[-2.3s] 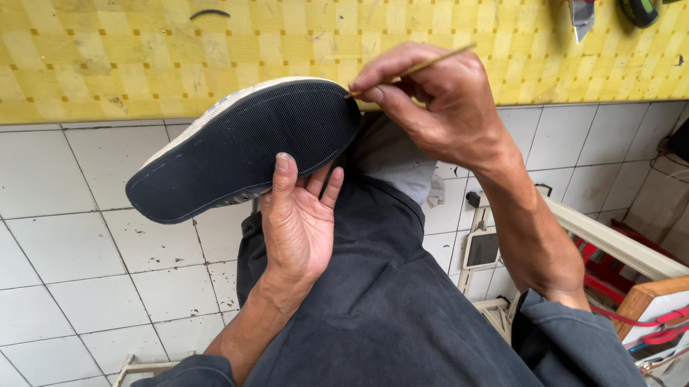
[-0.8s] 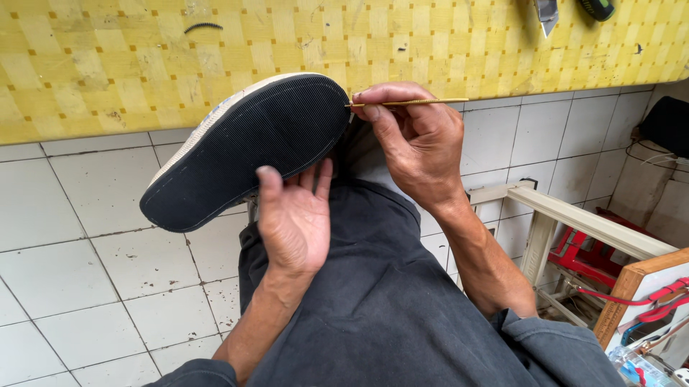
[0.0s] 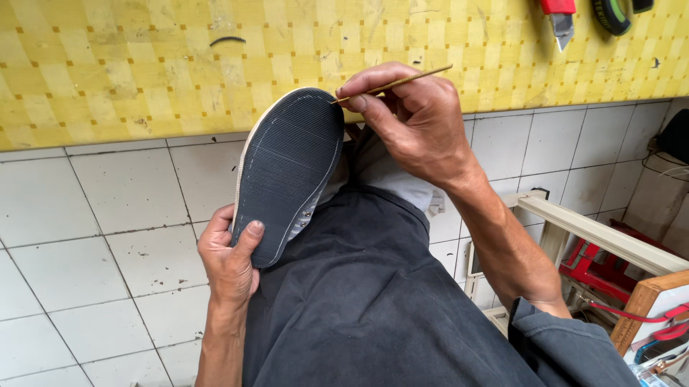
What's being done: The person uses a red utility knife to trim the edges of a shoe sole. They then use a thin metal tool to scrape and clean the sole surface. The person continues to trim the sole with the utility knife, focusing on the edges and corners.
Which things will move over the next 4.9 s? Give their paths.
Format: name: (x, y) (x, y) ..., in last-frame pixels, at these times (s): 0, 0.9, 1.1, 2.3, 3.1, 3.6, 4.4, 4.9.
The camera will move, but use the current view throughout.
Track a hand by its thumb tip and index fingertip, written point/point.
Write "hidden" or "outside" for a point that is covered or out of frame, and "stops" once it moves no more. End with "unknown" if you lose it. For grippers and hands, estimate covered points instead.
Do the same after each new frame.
striped canvas shoe with black sole: (287, 172) (298, 167) (300, 169) (299, 170) (300, 167) (322, 169) (326, 136) (329, 112)
thin brass-colored metal tool: (392, 84) (398, 102) (402, 123) (377, 64) (403, 94) outside hidden hidden
red utility knife: (559, 9) (559, 9) (559, 9) (559, 9) (559, 9) (559, 9) outside outside
left hand: (260, 223)/(252, 207) (283, 225)/(273, 214) (285, 224)/(275, 214) (272, 224)/(261, 208) (274, 223)/(266, 208) (315, 232)/(309, 204) (318, 195)/(315, 177) (315, 162)/(319, 134)
right hand: (352, 96)/(347, 94) (359, 107)/(356, 104) (360, 120)/(358, 115) (330, 79)/(329, 77) (360, 104)/(359, 100) outside outside outside

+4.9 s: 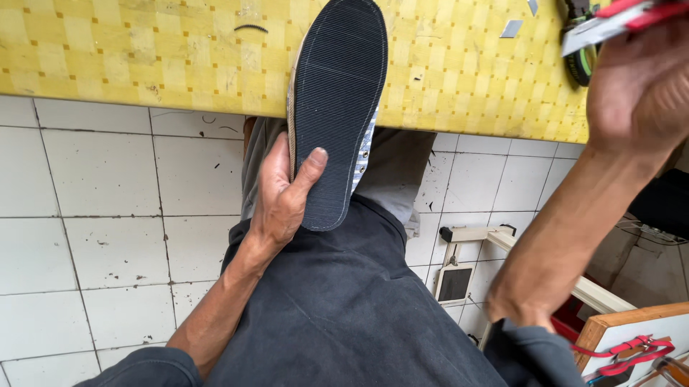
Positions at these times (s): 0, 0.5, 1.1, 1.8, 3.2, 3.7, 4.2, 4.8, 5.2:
striped canvas shoe with black sole: (336, 108) (340, 104) (343, 106) (350, 109) (350, 118) (349, 124) stops
red utility knife: (635, 16) (581, 103) (520, 143) (441, 161) (436, 160) (431, 170) (427, 180) (424, 189) (423, 196)
left hand: (317, 150)/(322, 128) (327, 144)/(329, 123) (333, 144)/(334, 122) (344, 142)/(340, 118) (336, 132)/(336, 120) (334, 133)/(336, 128) (334, 134)/(336, 134) (333, 135)/(335, 136) (333, 134)/(333, 142)
right hand: outside (559, 82)/(559, 69) (501, 111)/(491, 92) (445, 147)/(434, 117) (441, 148)/(423, 120) (435, 159)/(419, 129) (429, 171)/(414, 140) (424, 182)/(410, 151) (422, 191)/(408, 159)

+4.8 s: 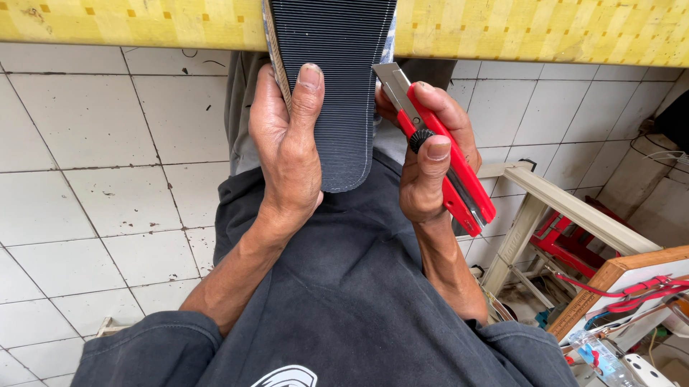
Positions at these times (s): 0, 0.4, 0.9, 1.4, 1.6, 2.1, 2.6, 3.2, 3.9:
striped canvas shoe with black sole: (332, 59) (331, 62) (332, 61) (338, 60) (339, 62) (342, 62) (342, 64) (344, 66) outside
red utility knife: (438, 151) (435, 159) (434, 172) (436, 184) (436, 190) (435, 202) (433, 211) (430, 222) (553, 42)
left hand: (308, 73)/(314, 73) (307, 72)/(312, 82) (307, 71)/(313, 79) (311, 73)/(315, 79) (312, 73)/(315, 83) (313, 73)/(317, 84) (313, 73)/(315, 82) (314, 72)/(316, 86) (233, 62)/(223, 21)
right hand: (438, 140)/(420, 91) (435, 151)/(417, 103) (434, 165)/(415, 118) (432, 177)/(414, 133) (432, 183)/(414, 140) (430, 196)/(413, 152) (428, 209)/(409, 163) (425, 221)/(409, 176) (479, 37)/outside

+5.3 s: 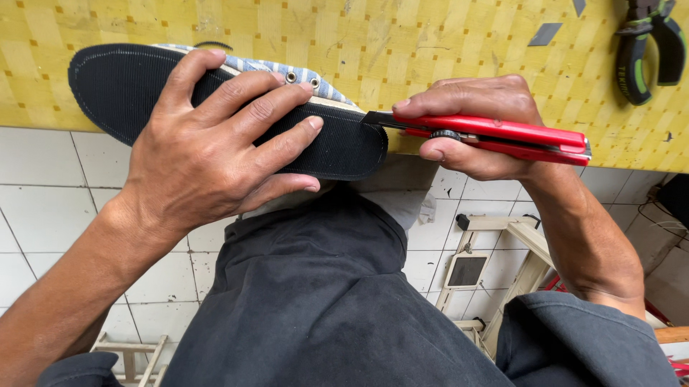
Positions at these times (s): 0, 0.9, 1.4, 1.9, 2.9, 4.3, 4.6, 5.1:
striped canvas shoe with black sole: (228, 111) (234, 111) (226, 113) (224, 111) (218, 111) (220, 120) (221, 157) (222, 149)
red utility knife: (482, 133) (484, 148) (475, 164) (459, 187) (446, 203) (436, 230) (451, 199) (448, 184)
left hand: (331, 183)/(308, 122) (331, 181)/(309, 123) (330, 182)/(308, 121) (331, 182)/(307, 119) (333, 181)/(309, 120) (300, 178)/(305, 129) (300, 188)/(289, 140) (313, 176)/(296, 130)
right hand: (420, 147)/(404, 113) (432, 163)/(417, 124) (431, 172)/(421, 131) (423, 186)/(421, 143) (421, 200)/(429, 158) (411, 204)/(420, 168) (409, 175)/(409, 137) (403, 160)/(408, 122)

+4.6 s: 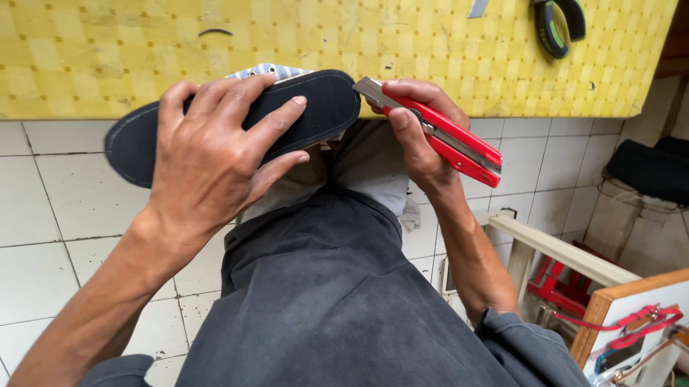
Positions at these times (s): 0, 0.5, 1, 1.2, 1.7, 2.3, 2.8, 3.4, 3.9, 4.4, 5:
striped canvas shoe with black sole: (237, 124) (239, 114) (241, 110) (241, 110) (243, 109) (242, 110) (255, 123) (303, 157) (306, 162) (307, 164) (312, 164)
red utility knife: (433, 131) (428, 125) (420, 135) (420, 140) (415, 151) (403, 161) (416, 153) (445, 117) (440, 132) (434, 146) (424, 161)
left hand: (305, 150)/(294, 102) (317, 133)/(298, 94) (321, 133)/(299, 94) (320, 132)/(299, 95) (320, 129)/(300, 96) (320, 130)/(299, 97) (210, 152)/(153, 106) (280, 178)/(274, 173) (281, 182)/(270, 180) (285, 185)/(274, 183) (292, 183)/(283, 183)
right hand: (397, 112)/(390, 91) (389, 109)/(387, 82) (388, 123)/(391, 94) (387, 127)/(390, 99) (383, 131)/(389, 104) (378, 142)/(390, 113) (384, 131)/(391, 103) (400, 110)/(398, 80) (400, 121)/(400, 91) (400, 133)/(402, 103) (396, 145)/(403, 109)

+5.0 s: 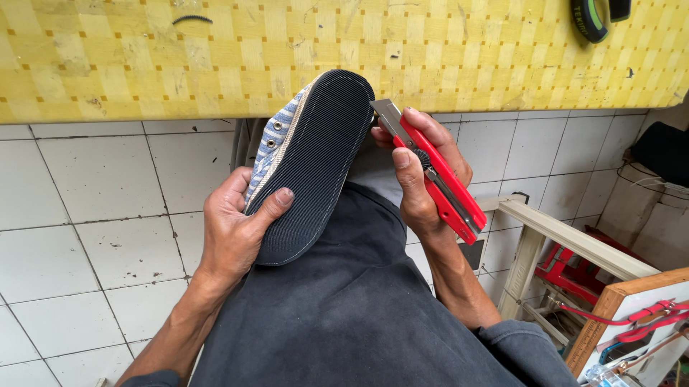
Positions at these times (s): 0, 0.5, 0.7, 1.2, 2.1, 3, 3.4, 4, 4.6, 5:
striped canvas shoe with black sole: (309, 166) (299, 132) (299, 129) (304, 120) (301, 123) (299, 129) (301, 129) stops
red utility knife: (432, 171) (437, 88) (429, 80) (407, 90) (402, 116) (395, 142) (395, 148) (397, 167) (399, 184) (402, 194)
left hand: (287, 187)/(278, 185) (292, 168)/(279, 169) (292, 170)/(289, 152) (289, 159)/(287, 163) (290, 157)/(285, 163) (290, 158)/(287, 164) (291, 159)/(287, 167) (294, 158)/(289, 164) stops
right hand: (400, 153)/(410, 110) (420, 48)/(383, 22) (404, 41)/(384, 11) (372, 61)/(373, 30) (370, 89)/(373, 54) (370, 124)/(375, 86) (373, 131)/(376, 94) (374, 153)/(378, 116) (374, 172)/(381, 136) (379, 184)/(383, 148)

